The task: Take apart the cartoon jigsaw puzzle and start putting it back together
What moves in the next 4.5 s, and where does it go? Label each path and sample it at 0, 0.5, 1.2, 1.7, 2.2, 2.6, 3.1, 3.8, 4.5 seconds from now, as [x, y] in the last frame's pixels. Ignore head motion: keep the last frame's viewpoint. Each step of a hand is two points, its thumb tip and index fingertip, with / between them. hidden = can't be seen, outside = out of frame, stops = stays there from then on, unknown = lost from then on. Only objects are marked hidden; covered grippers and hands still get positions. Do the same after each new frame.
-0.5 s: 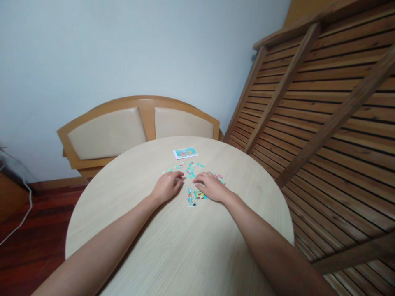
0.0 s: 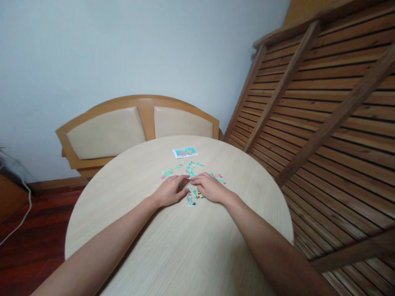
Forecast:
pale turquoise puzzle piece: hidden hidden hidden hidden hidden hidden hidden [219, 178] [196, 180]
left hand: [188, 190]/[191, 179] [190, 197]/[192, 188] [191, 204]/[191, 186] [191, 204]/[191, 182] [190, 203]/[191, 183] [188, 197]/[193, 188] [189, 198]/[195, 190] [190, 202]/[194, 187] [190, 203]/[193, 187]
right hand: [198, 186]/[189, 186] [200, 185]/[194, 183] [196, 182]/[194, 182] [191, 183]/[188, 182] [192, 184]/[190, 184] [205, 176]/[203, 176] [223, 172]/[221, 172] [219, 182]/[219, 180] [196, 182]/[195, 182]

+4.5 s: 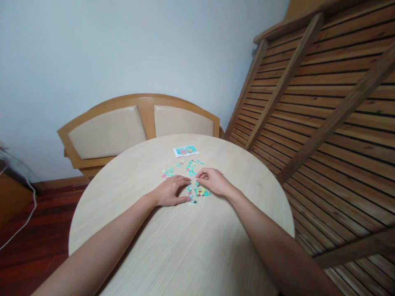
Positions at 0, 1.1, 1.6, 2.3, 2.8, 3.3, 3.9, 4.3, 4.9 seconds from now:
pale turquoise puzzle piece: [196, 178] [191, 183] [190, 184] hidden hidden hidden hidden hidden hidden
left hand: [191, 201]/[194, 185] [190, 200]/[194, 185] [190, 200]/[194, 185] [188, 198]/[192, 185] [189, 198]/[193, 185] [190, 203]/[195, 186] [191, 204]/[195, 187] [183, 186]/[185, 180] [159, 174]/[158, 175]
right hand: [196, 180]/[196, 180] [193, 184]/[191, 184] [192, 186]/[190, 186] [224, 177]/[225, 178] [223, 181]/[225, 181] [223, 181]/[222, 179] [221, 179]/[219, 179] [228, 174]/[223, 174] [225, 178]/[224, 177]

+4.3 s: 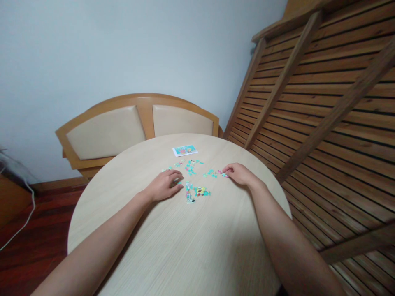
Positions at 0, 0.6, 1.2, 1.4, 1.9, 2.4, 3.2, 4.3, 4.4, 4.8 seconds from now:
light blue puzzle piece: hidden [160, 173] [168, 175] [170, 174] [171, 176] [183, 179] [185, 185] stops
left hand: [182, 186]/[184, 179] [158, 174]/[157, 175] [168, 177]/[169, 176] [170, 176]/[171, 175] [170, 178]/[171, 177] [182, 177]/[183, 179] [186, 192]/[186, 183] [179, 183]/[179, 180] [177, 182]/[178, 179] [173, 176]/[172, 174]
right hand: [227, 174]/[222, 174] [224, 177]/[223, 176] [224, 178]/[223, 177] [224, 178]/[223, 177] [204, 181]/[202, 180] [191, 197]/[187, 193] [191, 183]/[185, 182] [197, 180]/[194, 179] stops

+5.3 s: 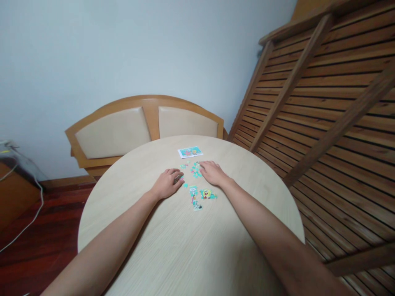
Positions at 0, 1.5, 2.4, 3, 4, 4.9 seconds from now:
puzzle piece with black shoe: [200, 164] [207, 181] [211, 197] [208, 200] [208, 200] [212, 207]
left hand: [184, 180]/[184, 176] [200, 208]/[208, 199] [201, 208]/[207, 200] [201, 209]/[207, 201] [200, 209]/[207, 201] [201, 209]/[211, 201]
right hand: [201, 169]/[198, 164] [207, 185]/[205, 181] [211, 197]/[210, 195] [208, 200]/[207, 198] [209, 200]/[208, 199] [235, 173]/[230, 172]

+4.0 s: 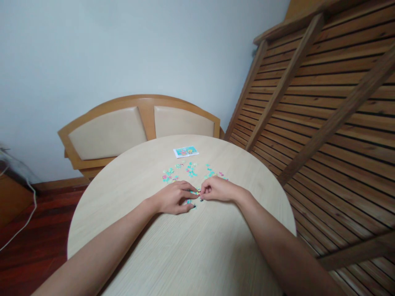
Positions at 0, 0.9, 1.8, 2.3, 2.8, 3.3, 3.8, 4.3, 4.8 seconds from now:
left hand: [193, 208]/[200, 200] [194, 208]/[204, 200] [164, 176]/[166, 175] [175, 181]/[176, 182] [165, 175]/[165, 173] [169, 176]/[168, 172] [171, 177]/[173, 173] [182, 186]/[186, 180] [183, 186]/[184, 177]
right hand: [202, 199]/[201, 198] [229, 171]/[225, 171] [225, 179]/[226, 180] [224, 179]/[224, 180] [227, 176]/[222, 175] [224, 176]/[220, 175] [224, 175]/[220, 175] [220, 175]/[215, 176] [217, 181]/[215, 171]

